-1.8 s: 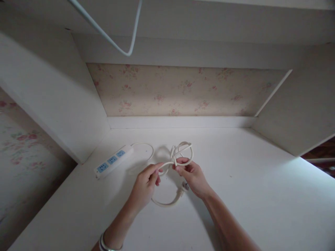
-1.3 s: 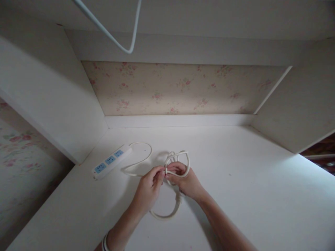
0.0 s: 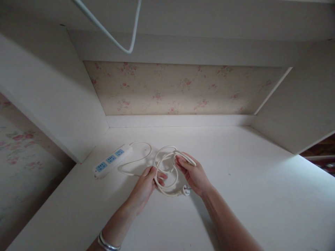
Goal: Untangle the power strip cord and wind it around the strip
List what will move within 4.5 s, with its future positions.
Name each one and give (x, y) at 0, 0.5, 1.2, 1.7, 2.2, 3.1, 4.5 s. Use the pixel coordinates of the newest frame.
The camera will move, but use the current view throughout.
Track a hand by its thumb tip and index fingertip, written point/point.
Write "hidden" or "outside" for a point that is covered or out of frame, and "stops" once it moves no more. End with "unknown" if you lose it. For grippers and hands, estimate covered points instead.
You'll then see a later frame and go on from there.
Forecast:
left hand: (158, 167)/(161, 173) (158, 165)/(159, 170) (158, 165)/(159, 168) (159, 168)/(157, 167) (163, 170)/(160, 169) (154, 166)/(153, 165) (160, 169)/(153, 162)
right hand: (180, 159)/(179, 154) (182, 158)/(177, 154) (190, 152)/(185, 155) (169, 173)/(170, 168) (163, 182)/(170, 191) (198, 152)/(194, 161) (205, 159)/(203, 159)

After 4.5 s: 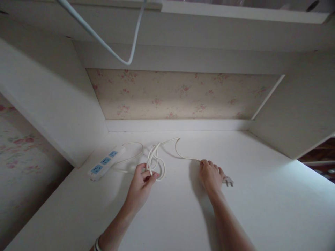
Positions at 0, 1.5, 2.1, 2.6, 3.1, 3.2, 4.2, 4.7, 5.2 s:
left hand: (157, 174)/(150, 167) (157, 179)/(160, 173) (153, 192)/(163, 204) (163, 185)/(167, 185) (175, 207)/(173, 218) (177, 215)/(174, 226) (164, 185)/(168, 187) (163, 203)/(169, 216) (168, 184)/(174, 196)
right hand: (203, 164)/(201, 164) (171, 172)/(169, 182) (196, 155)/(194, 165) (173, 165)/(172, 175) (178, 160)/(173, 164) (179, 160)/(174, 165) (182, 159)/(175, 168) (183, 159)/(179, 168) (166, 173)/(167, 187)

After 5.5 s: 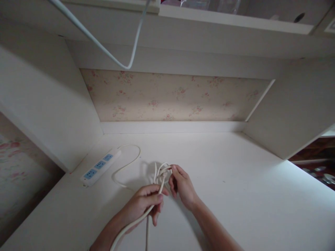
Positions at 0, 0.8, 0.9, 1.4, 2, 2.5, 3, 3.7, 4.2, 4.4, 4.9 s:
white power strip with blue sockets and cord: (100, 166) (101, 167) (100, 168) (94, 167) (87, 168) (97, 165) (101, 165) (104, 165) (167, 219) (165, 206) (158, 191)
left hand: (164, 195)/(168, 194) (135, 215)/(143, 215) (132, 217)/(140, 219) (140, 195)/(149, 195) (183, 160)/(190, 164) (157, 192)/(156, 194) (117, 168)/(116, 161) (107, 174)/(100, 168) outside/(159, 196) (163, 238)/(163, 180) (156, 201)/(166, 170)
right hand: (173, 166)/(168, 173) (205, 157)/(203, 163) (206, 157)/(204, 164) (189, 172)/(190, 168) (236, 213)/(201, 230) (298, 130)/(286, 137) unknown

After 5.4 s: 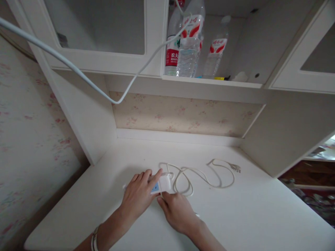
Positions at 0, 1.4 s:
white power strip with blue sockets and cord: (152, 186) (158, 201)
left hand: (155, 190)/(161, 170) (165, 214)/(164, 192)
right hand: (161, 197)/(162, 202) (162, 185)/(171, 180)

